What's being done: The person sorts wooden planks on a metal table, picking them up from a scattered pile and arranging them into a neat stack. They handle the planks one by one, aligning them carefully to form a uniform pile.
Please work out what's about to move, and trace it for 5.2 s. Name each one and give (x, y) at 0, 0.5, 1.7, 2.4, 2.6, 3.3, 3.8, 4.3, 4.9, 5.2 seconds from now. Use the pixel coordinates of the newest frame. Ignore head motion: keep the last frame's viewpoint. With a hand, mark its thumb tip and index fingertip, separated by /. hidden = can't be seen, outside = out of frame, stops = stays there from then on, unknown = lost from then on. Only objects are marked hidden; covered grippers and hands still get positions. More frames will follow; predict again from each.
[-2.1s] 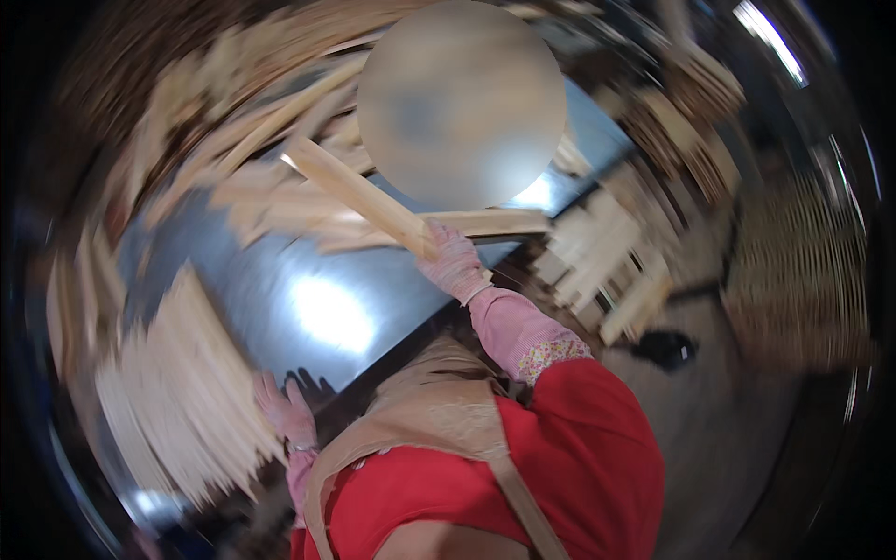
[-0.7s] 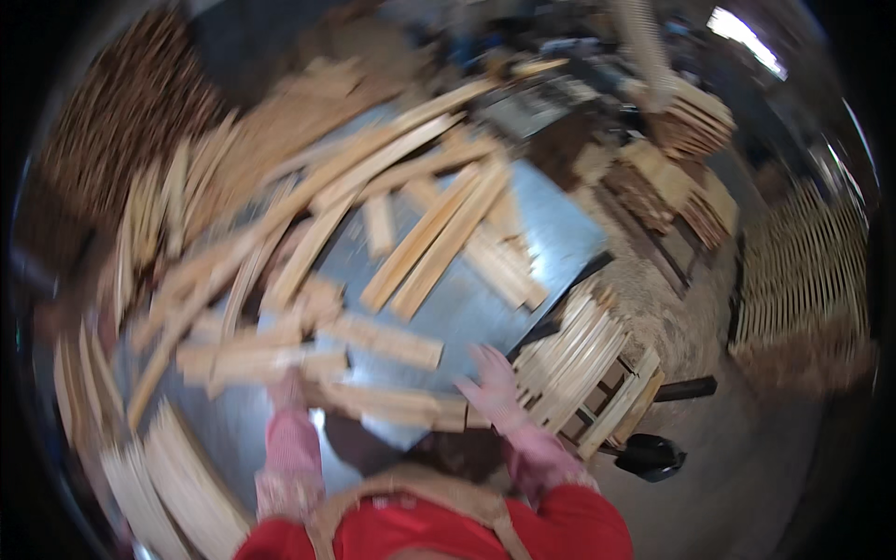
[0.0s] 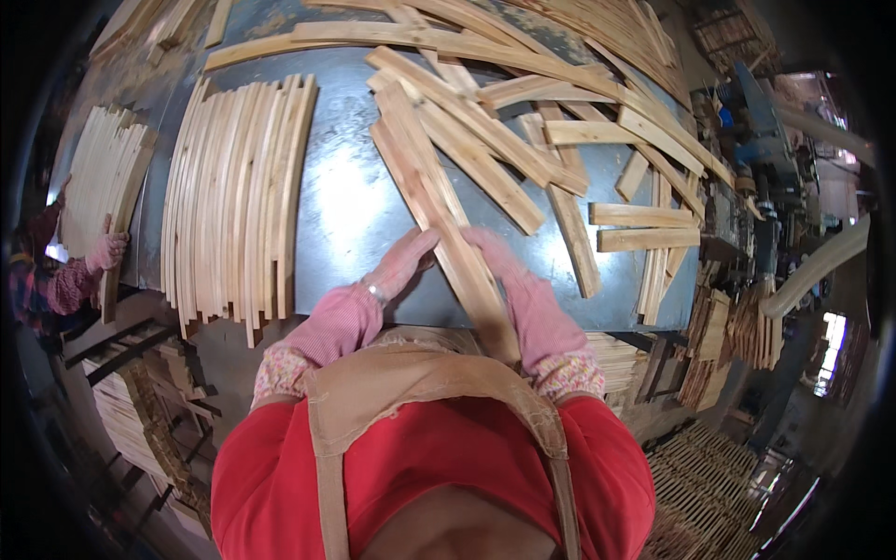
large stack of aligned planks: (235, 203) (235, 203) (166, 208) (125, 224) stops
small bunch of planks: (441, 217) (310, 150) hidden hidden hidden hidden hidden hidden hidden hidden
tan wooden plank: hidden hidden (293, 27) (293, 27) (304, 12) outside outside hidden hidden hidden
pale wooden plank: (220, 20) (220, 20) (220, 20) (220, 20) (220, 20) (220, 20) outside (151, 61) (105, 188) (132, 196)
tan wooden plank: hidden (267, 48) (267, 48) (267, 48) (267, 48) (267, 48) (267, 48) (242, 78) (197, 192) (162, 220)
pale wooden plank: hidden hidden (347, 26) (361, 25) (371, 39) (376, 49) (336, 33) (244, 73) (200, 187) (169, 219)
left hand: (431, 228)/(436, 226) (333, 203)/(311, 172) (123, 216)/(121, 228) (230, 88)/(222, 59) (266, 69)/(269, 45) (193, 21)/(188, 20) (220, 37)/(207, 23) (139, 122)/(142, 117) (108, 231)/(122, 219) (122, 266)/(130, 256)
right hand: (461, 235)/(447, 238) (340, 222)/(349, 209) (191, 227)/(231, 192) (368, 51)/(374, 23) (388, 63)/(396, 37) (380, 76)/(401, 39) (340, 60)/(360, 26) (240, 85)/(266, 65) (191, 213)/(210, 199) (187, 272)/(200, 250)

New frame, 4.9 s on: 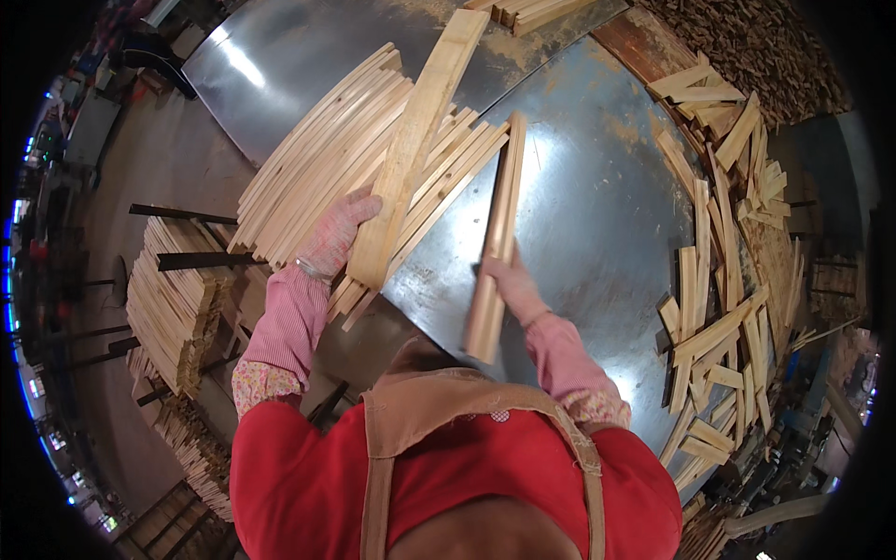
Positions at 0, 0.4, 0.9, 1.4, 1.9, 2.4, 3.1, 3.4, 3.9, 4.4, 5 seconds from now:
pale wooden plank: (417, 147) (419, 173) (427, 191) (427, 191) (427, 191) hidden hidden hidden hidden hidden hidden
tan wooden plank: (493, 238) (425, 222) hidden hidden hidden hidden hidden hidden hidden hidden hidden
pale wooden plank: (504, 241) (435, 228) hidden hidden hidden hidden hidden hidden hidden hidden hidden
tan wooden plank: hidden hidden (719, 328) (609, 345) (556, 300) (433, 210) (411, 178) stops
pale wooden plank: hidden hidden (682, 323) (661, 365) (631, 301) (470, 187) (446, 231) hidden hidden hidden hidden
tan wooden plank: hidden hidden hidden hidden hidden (647, 135) (647, 135) (648, 143) (495, 203) stops
pale wooden plank: hidden hidden hidden hidden hidden hidden (688, 192) (688, 192) (690, 189) (680, 191) (472, 223)
left hand: (382, 200)/(393, 189) (344, 231)/(349, 218) (495, 261)/(490, 233) (595, 358)/(586, 346) (550, 304)/(557, 331) (418, 238)/(447, 239) (404, 302)/(400, 263) (396, 298)/(376, 251) (413, 294)/(409, 246) (416, 289)/(410, 240) (423, 291)/(411, 239)
right hand: (482, 260)/(491, 247) (432, 305)/(443, 281) (676, 338)/(694, 348) (636, 366)/(668, 340) (622, 316)/(642, 287) (416, 283)/(419, 261) (597, 155)/(605, 162) (607, 146)/(606, 145) (652, 195)/(676, 185) (641, 205)/(672, 199) (499, 261)/(515, 225)

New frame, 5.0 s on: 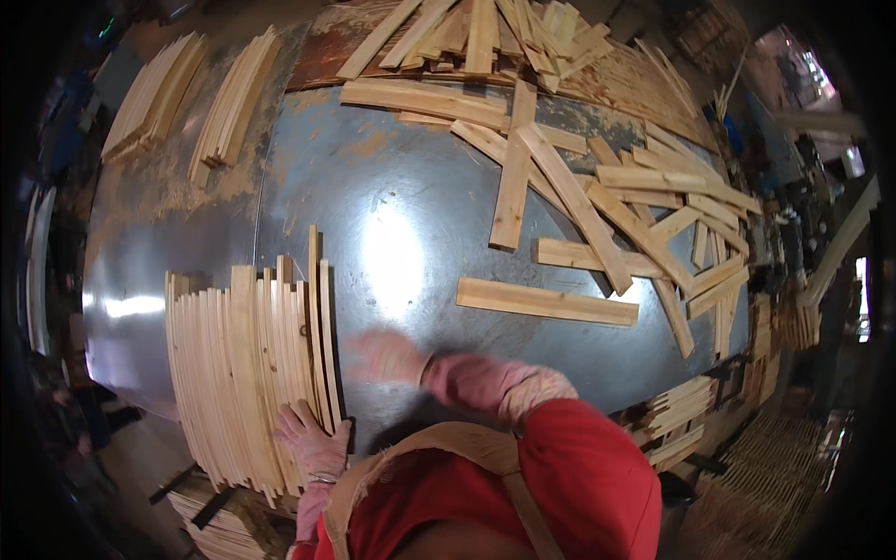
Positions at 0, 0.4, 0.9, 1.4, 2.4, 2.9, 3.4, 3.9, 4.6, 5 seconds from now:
knotty wooden plank: (514, 165) (524, 171) (332, 357) (318, 359) hidden hidden hidden hidden hidden hidden
pale wooden plank: (577, 203) (577, 203) (577, 203) (475, 282) hidden hidden hidden hidden hidden hidden
tan wooden plank: (546, 301) (546, 301) (546, 301) (546, 301) (355, 361) (341, 319) hidden hidden hidden hidden
plank with dark band: (420, 102) (420, 102) (420, 102) (420, 102) (423, 105) (424, 107) (397, 167) (399, 244) (363, 324) (354, 343)
reddish wooden plank: hidden hidden hidden hidden hidden (436, 89) (427, 95) (457, 160) (381, 318) (369, 333)
knotty wooden plank: hidden hidden hidden hidden hidden hidden (454, 120) (454, 120) (481, 266) (447, 240)
left hand: (341, 426)/(298, 402) (335, 429)/(293, 400) (341, 419)/(293, 391) (336, 411)/(291, 391) (317, 410)/(301, 395) (438, 335)/(426, 315) (411, 200)/(432, 207) (398, 290)/(421, 295) (394, 385)/(391, 369) (385, 400)/(389, 375)
right hand: (357, 371)/(345, 331) (506, 224)/(535, 211) (416, 370)/(409, 346) (492, 330)/(490, 305) (364, 336)/(366, 342) (485, 133)/(497, 102) (484, 112)/(494, 86) (514, 193)/(497, 203) (513, 269)/(509, 238) (464, 209)/(430, 234)

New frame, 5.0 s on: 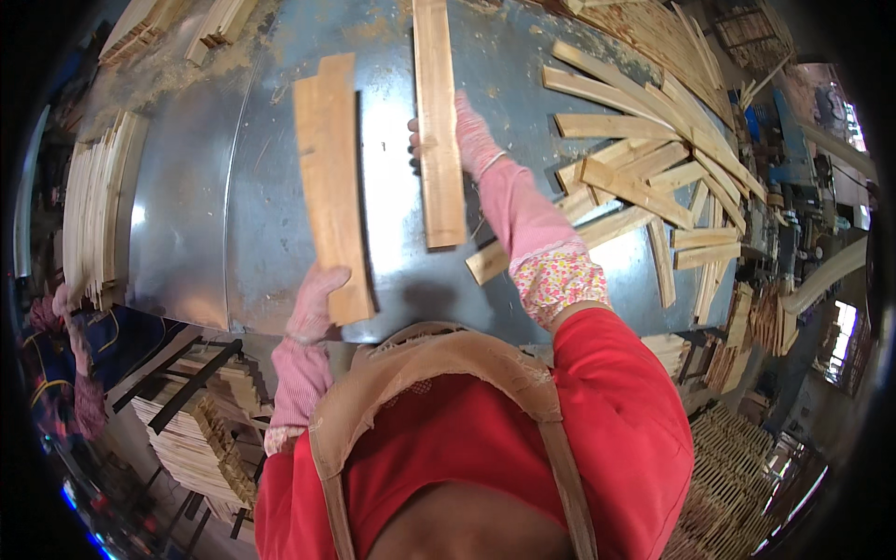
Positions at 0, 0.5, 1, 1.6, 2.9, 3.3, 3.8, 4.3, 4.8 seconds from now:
plank with dark band: (322, 203) (364, 168) (382, 171) (382, 192) (382, 156) (380, 171) (380, 171) (395, 164) (364, 168)
reddish wooden plank: (340, 196) (372, 168) (386, 183) (388, 199) (385, 175) (395, 185) (395, 185) (407, 176) (371, 183)
knotty wooden plank: (438, 126) (381, 166) (399, 182) (394, 197) (394, 176) (410, 179) (410, 179) (421, 169) (383, 177)
pale knotty plank: (511, 245) (530, 222) (563, 283) (474, 269) (255, 216) stops
pale wooden plank: hidden hidden hidden hidden (488, 71) (457, 117) (269, 10) outside outside
pale wooden plank: hidden hidden hidden hidden (580, 103) (580, 103) (525, 98) (484, 73) (404, 183)
left hand: (345, 268)/(355, 248) (368, 265)/(341, 227) (368, 268)/(345, 224) (365, 273)/(350, 227) (370, 257)/(343, 219) (454, 203)/(456, 191) (259, 35)/(242, 42) (416, 275)/(400, 215) (350, 256)/(333, 229)
right hand: (460, 87)/(421, 109) (533, 211)/(574, 209) (576, 284)/(570, 270) (511, 269)/(427, 283) (526, 138)/(525, 138) (475, 180)/(471, 175) (547, 146)/(573, 135) (497, 136)/(523, 121) (381, 257)/(400, 228)

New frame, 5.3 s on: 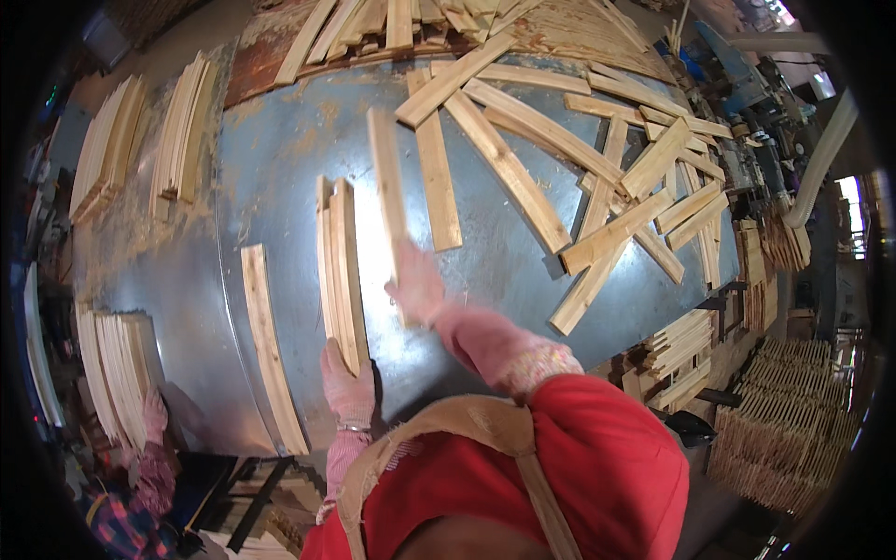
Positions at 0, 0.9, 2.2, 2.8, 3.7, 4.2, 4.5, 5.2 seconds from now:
pinkish wooden plank: (392, 210) (354, 253) (350, 256) hidden hidden hidden hidden hidden
tan wooden plank: (435, 161) (435, 161) (379, 277) hidden hidden hidden hidden hidden
tan wooden plank: (455, 80) (448, 128) (380, 271) hidden hidden hidden hidden hidden
pale knotty plank: (507, 165) (507, 165) (507, 165) (398, 249) (408, 261) (408, 261) hidden hidden
pale wooden plank: hidden (609, 165) (609, 165) (609, 165) (601, 177) (523, 217) (422, 245) (369, 311)
pinkish wooden plank: (546, 130) (546, 130) (546, 130) (546, 130) (546, 130) (541, 129) (534, 147) (377, 321)
left hand: (365, 361)/(329, 339) (382, 360)/(341, 336) (391, 352)/(340, 322) (426, 337)/(397, 301) (450, 294)/(432, 274) (518, 278)/(508, 270) (440, 341)/(414, 324) (372, 392)/(335, 382)
right hand: (386, 284)/(396, 239) (472, 193)/(462, 176) (404, 329)/(399, 324) (416, 306)/(404, 287) (591, 206)/(599, 211) (574, 164)/(577, 140) (547, 177)/(547, 164) (432, 337)/(434, 316)

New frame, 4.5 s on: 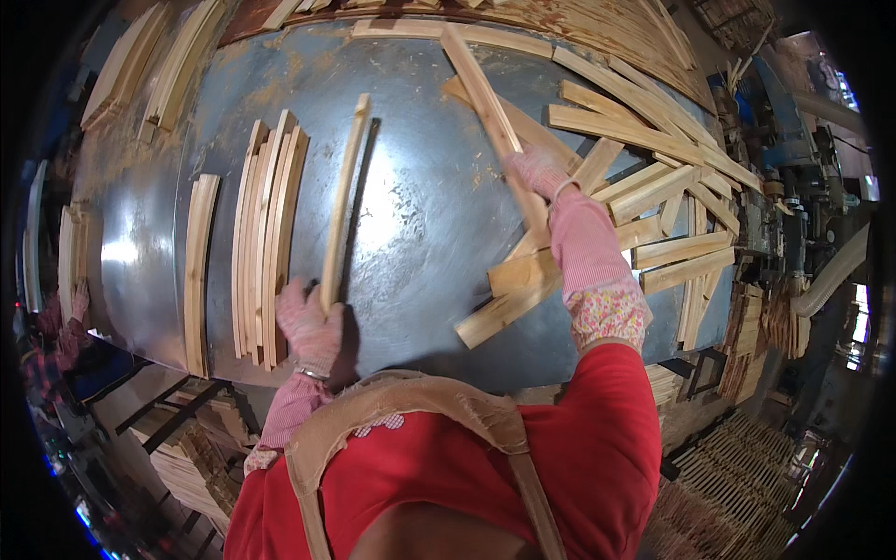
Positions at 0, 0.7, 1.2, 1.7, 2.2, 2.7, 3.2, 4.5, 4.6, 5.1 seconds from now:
pale wooden plank: (342, 207) (276, 261) hidden hidden hidden hidden hidden hidden hidden hidden
pinkish wooden plank: (496, 126) (292, 271) hidden hidden hidden hidden hidden hidden hidden hidden
tan wooden plank: (546, 263) (546, 263) (589, 291) (377, 255) (302, 278) hidden hidden hidden hidden hidden
pale knotty plank: (511, 308) (511, 308) (511, 308) (537, 279) (448, 257) (324, 241) (204, 246) (202, 269) stops
tan wooden plank: (591, 168) (591, 168) (591, 168) (591, 168) (591, 168) (564, 197) (317, 262) (303, 241) stops
brown wooden plank: (521, 126) (521, 126) (521, 126) (521, 126) (521, 126) (521, 126) (521, 126) (512, 126) (483, 109) (421, 189)
pale wooden plank: (614, 272) (614, 272) (614, 272) (614, 272) (614, 272) (614, 272) (614, 272) (614, 272) (614, 272) (559, 286)
left hand: (337, 308)/(316, 284) (268, 338)/(241, 319) (374, 326)/(355, 290) (359, 301)/(344, 286) (417, 320)/(404, 297) (333, 311)/(316, 297) (199, 303)/(194, 294) (333, 272)/(319, 243) (383, 258)/(371, 226) (400, 226)/(409, 230)
right hand: (505, 164)/(517, 151) (328, 302)/(342, 282) (552, 301)/(565, 296) (574, 246)/(581, 248) (488, 214)/(488, 196) (527, 218)/(565, 206) (332, 331)/(324, 295) (505, 141)/(530, 121) (478, 126)/(506, 108) (531, 284)/(540, 238)

